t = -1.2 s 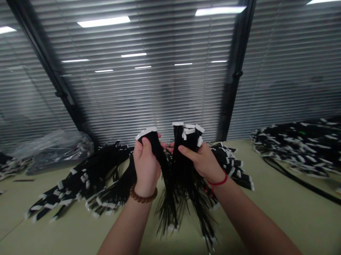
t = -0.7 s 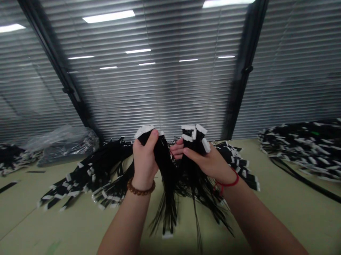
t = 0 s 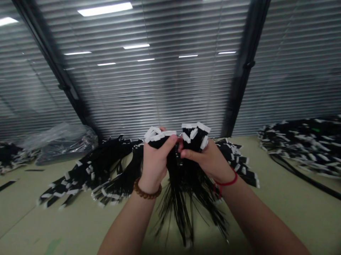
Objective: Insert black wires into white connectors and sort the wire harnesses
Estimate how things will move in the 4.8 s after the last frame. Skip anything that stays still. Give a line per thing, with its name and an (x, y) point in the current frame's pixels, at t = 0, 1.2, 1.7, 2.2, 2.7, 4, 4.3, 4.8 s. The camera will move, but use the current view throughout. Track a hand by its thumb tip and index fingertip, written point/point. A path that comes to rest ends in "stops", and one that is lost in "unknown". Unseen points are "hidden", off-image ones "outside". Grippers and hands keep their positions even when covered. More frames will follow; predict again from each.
bundle of black wire harnesses with white connectors: (178, 170) (175, 168) (179, 175) (179, 180) (213, 160) (133, 173) hidden hidden
bundle of black wire harnesses with white connectors: hidden hidden hidden hidden hidden (209, 178) (209, 178) (200, 171)
left hand: (179, 137)/(168, 133) (166, 131)/(163, 131) (189, 144)/(187, 137) (195, 150)/(188, 136) (223, 188)/(217, 182) (154, 157)/(153, 153) (198, 169)/(206, 167) (211, 156)/(207, 150)
right hand: (177, 155)/(178, 142) (178, 147)/(172, 142) (171, 161)/(168, 149) (167, 170)/(165, 156) (221, 119)/(222, 124) (206, 131)/(200, 131) (221, 124)/(219, 124) (214, 138)/(215, 139)

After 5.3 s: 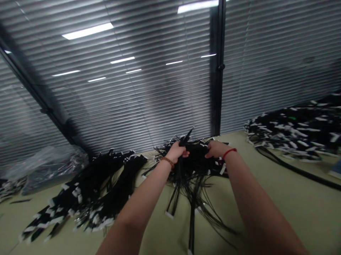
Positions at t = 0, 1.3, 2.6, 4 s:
bundle of black wire harnesses with white connectors: (182, 167) (169, 181) (136, 192) (123, 190)
left hand: (191, 145)/(189, 144) (184, 167)/(184, 173) (154, 154)/(154, 153) (146, 150)/(146, 149)
right hand: (202, 150)/(203, 150) (187, 130)/(178, 134) (189, 135)/(187, 132) (183, 133)/(183, 129)

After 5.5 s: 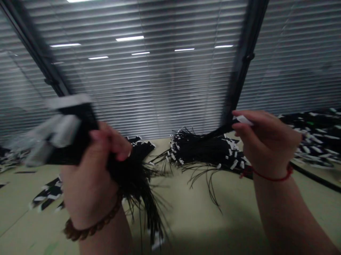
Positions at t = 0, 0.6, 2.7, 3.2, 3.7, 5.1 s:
bundle of black wire harnesses with white connectors: (121, 169) (174, 166) hidden hidden hidden hidden
left hand: (104, 130)/(121, 139) (153, 127)/(159, 142) (185, 158)/(179, 152) (224, 187)/(217, 177) (183, 187)/(178, 168) unknown
right hand: (233, 123)/(234, 112) (178, 189)/(171, 162) unknown

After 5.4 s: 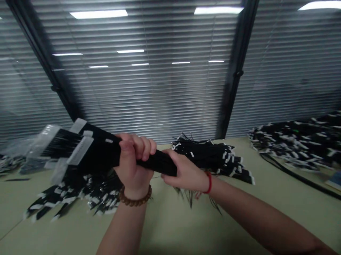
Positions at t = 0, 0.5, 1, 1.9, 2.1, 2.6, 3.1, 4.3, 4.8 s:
thick bundle of black wire harnesses with white connectors: (144, 157) (170, 149) (148, 149) (118, 150) (111, 150) (118, 153) (155, 141) (177, 169) (142, 173)
small bunch of black wire harnesses with white connectors: hidden hidden hidden (228, 172) (223, 171) (189, 183) (205, 195) stops
left hand: (124, 139)/(130, 149) (178, 140)/(172, 145) (147, 134)/(143, 140) (109, 139)/(104, 145) (99, 142)/(94, 148) (117, 138)/(114, 146) (173, 144)/(169, 147) (161, 135)/(167, 134) (37, 141)/(59, 141)
right hand: (165, 182)/(160, 155) (179, 182)/(175, 180) (194, 191)/(185, 188) (229, 159)/(229, 166) (224, 163)/(225, 169) (179, 176)/(178, 179) (190, 161)/(182, 143) (175, 146)/(171, 144) (176, 147)/(174, 145)

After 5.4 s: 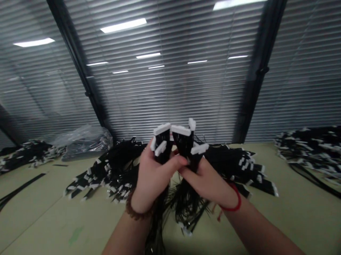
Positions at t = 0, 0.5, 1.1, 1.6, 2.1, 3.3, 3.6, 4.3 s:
thick bundle of black wire harnesses with white connectors: (169, 174) (164, 172) (157, 181) (168, 177) (178, 185) (142, 145) (146, 171) hidden
left hand: (180, 152)/(168, 137) (162, 143)/(152, 134) (165, 143)/(152, 134) (172, 146)/(165, 138) (198, 172)/(191, 149) (158, 145)/(155, 147) (159, 160)/(157, 154) (196, 177)/(193, 173)
right hand: (176, 163)/(170, 153) (173, 175)/(165, 174) (205, 131)/(206, 134) (199, 145)/(189, 135) (164, 198)/(157, 175) (191, 156)/(190, 156) (201, 178)/(198, 177) (208, 198)/(205, 198)

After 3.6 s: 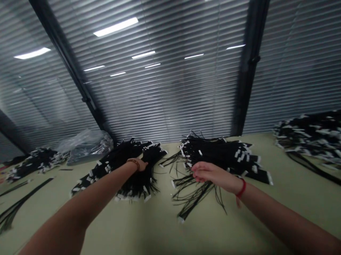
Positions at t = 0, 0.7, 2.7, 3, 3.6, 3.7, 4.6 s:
small bunch of black wire harnesses with white connectors: (201, 190) (210, 189) hidden (302, 154) (220, 189) (221, 191) (209, 160)
thin strand of loose black wires: hidden hidden (209, 187) (182, 154) (151, 129) (149, 130) (211, 180)
left hand: (155, 157)/(154, 152) (193, 171)/(190, 168) (188, 200)/(188, 203) (161, 141)/(162, 145) (125, 126)/(128, 123) (122, 129)/(126, 128) (212, 164)/(210, 156)
right hand: (194, 172)/(192, 171) (203, 191)/(200, 191) unknown

